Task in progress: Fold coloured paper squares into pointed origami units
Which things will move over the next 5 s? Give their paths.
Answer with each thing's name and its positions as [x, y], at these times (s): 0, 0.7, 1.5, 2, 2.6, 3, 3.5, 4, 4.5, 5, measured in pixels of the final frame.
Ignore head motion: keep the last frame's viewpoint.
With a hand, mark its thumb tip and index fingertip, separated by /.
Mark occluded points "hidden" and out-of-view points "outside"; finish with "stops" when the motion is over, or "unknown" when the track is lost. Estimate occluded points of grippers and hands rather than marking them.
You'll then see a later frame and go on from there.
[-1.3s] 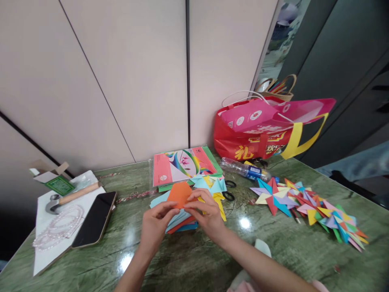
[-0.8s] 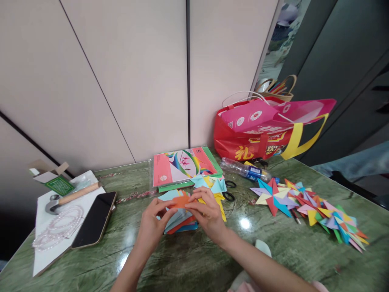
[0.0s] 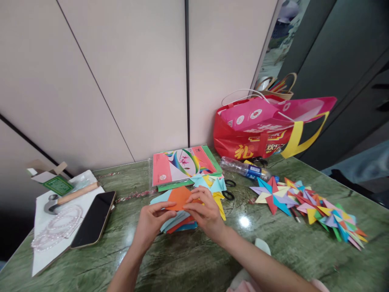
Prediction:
orange origami paper: [179, 198] [179, 193] [183, 193] [184, 193] [185, 192] [184, 194] stops
left hand: [177, 212]/[177, 205] [179, 210]/[179, 204] [180, 209]/[181, 203] [180, 209]/[180, 203] [179, 208]/[178, 197] [179, 208]/[170, 188] [177, 206]/[170, 190] [178, 206]/[172, 190] [181, 210]/[178, 195] [182, 209]/[178, 192]
right hand: [188, 207]/[183, 208] [186, 208]/[183, 208] [186, 205]/[189, 204] [186, 206]/[190, 206] [187, 204]/[194, 202] stops

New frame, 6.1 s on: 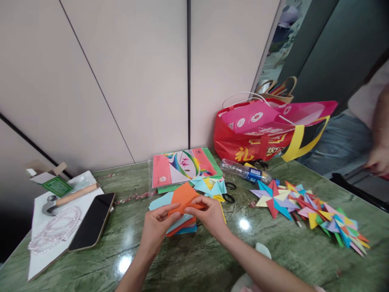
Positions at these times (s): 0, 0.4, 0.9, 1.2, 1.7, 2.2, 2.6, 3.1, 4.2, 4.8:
right hand: [185, 209]/[190, 208] [186, 209]/[192, 203] [186, 207]/[193, 208] [187, 207]/[194, 208] [188, 206]/[199, 200] [190, 205]/[200, 198] [189, 207]/[199, 200] [187, 208]/[195, 189] [186, 207]/[193, 198] [196, 197]/[203, 188]

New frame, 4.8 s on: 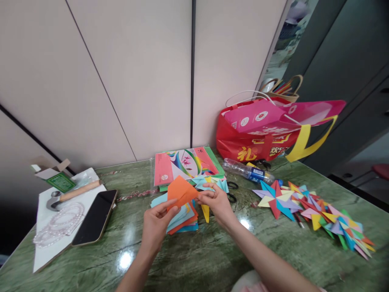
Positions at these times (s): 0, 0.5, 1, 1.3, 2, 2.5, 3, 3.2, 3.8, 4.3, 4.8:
orange origami paper: [181, 192] [189, 199] [189, 201] [189, 214] [186, 223] [186, 224] [186, 226] [187, 226] [182, 224] stops
left hand: [180, 207]/[178, 200] [185, 213]/[184, 203] [186, 214]/[184, 200] [186, 220]/[180, 195] [182, 209]/[177, 197] [185, 210]/[187, 217] [187, 212]/[190, 215] [187, 211]/[190, 215] [183, 208]/[186, 210] stops
right hand: [198, 196]/[204, 187] [189, 210]/[196, 189] [194, 207]/[196, 189] [199, 199]/[197, 188] [188, 208]/[187, 208] [187, 207]/[186, 207] [189, 210]/[187, 210] [189, 208]/[188, 209] [187, 211]/[183, 211] [183, 219]/[188, 211] [184, 219]/[187, 212]

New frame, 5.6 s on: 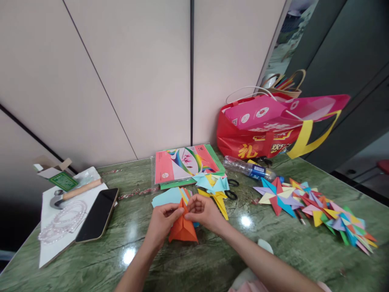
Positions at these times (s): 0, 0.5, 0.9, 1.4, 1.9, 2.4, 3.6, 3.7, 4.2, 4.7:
left hand: [186, 209]/[188, 208] [188, 213]/[188, 211] [189, 215]/[185, 210] [189, 215]/[184, 211] [190, 214]/[187, 217] [189, 213]/[185, 221] [192, 218]/[187, 227] stops
right hand: [184, 219]/[189, 207] [184, 221]/[187, 211] [186, 210]/[185, 208] [185, 210]/[185, 211] [187, 206]/[187, 209] [186, 213]/[186, 209] [188, 206]/[189, 209] [188, 206]/[190, 210] [188, 206]/[187, 208] [193, 196]/[188, 205]

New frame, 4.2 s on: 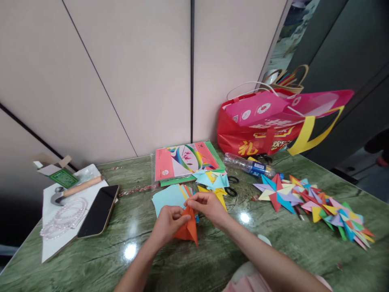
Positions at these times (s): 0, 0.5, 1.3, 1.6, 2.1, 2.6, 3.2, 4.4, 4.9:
orange origami paper: [188, 225] [188, 225] [185, 221] [186, 221] [186, 226] [178, 219] [171, 212] [187, 228] [186, 219]
left hand: [193, 216]/[187, 225] [193, 214]/[189, 223] [191, 210]/[186, 217] [190, 209]/[186, 216] [186, 206]/[184, 212] [172, 198]/[170, 203] [163, 193]/[163, 197] [184, 202]/[185, 208] [185, 207]/[185, 206]
right hand: [188, 203]/[187, 205] [192, 192]/[187, 201] [186, 204]/[188, 208] [186, 203]/[188, 206] [186, 210]/[187, 214] [191, 213]/[189, 215] [190, 209]/[190, 210] [185, 216]/[187, 207] [184, 211]/[187, 202]

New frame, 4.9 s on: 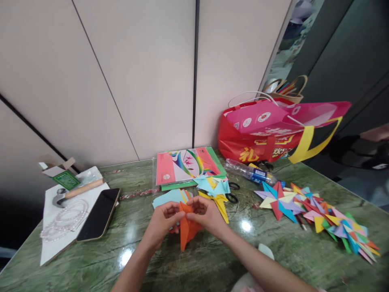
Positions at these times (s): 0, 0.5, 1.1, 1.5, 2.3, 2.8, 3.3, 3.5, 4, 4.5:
orange origami paper: [187, 225] [182, 221] [183, 217] [184, 217] [186, 219] [185, 224] [185, 231] [187, 236] [186, 229] [179, 214]
left hand: [186, 212]/[186, 211] [184, 210]/[178, 211] [182, 207]/[184, 211] [183, 209]/[185, 205] [186, 211]/[182, 208] [185, 209]/[181, 208] [187, 210]/[186, 219] [189, 213]/[185, 225] [188, 213]/[185, 221] [180, 204]/[179, 205]
right hand: [185, 216]/[188, 207] [186, 213]/[187, 210] [188, 212]/[188, 214] [187, 212]/[188, 216] [187, 213]/[188, 210] [186, 212]/[188, 211] [185, 217]/[186, 210] [184, 220]/[182, 210] [184, 219]/[182, 210] [190, 218]/[180, 213]

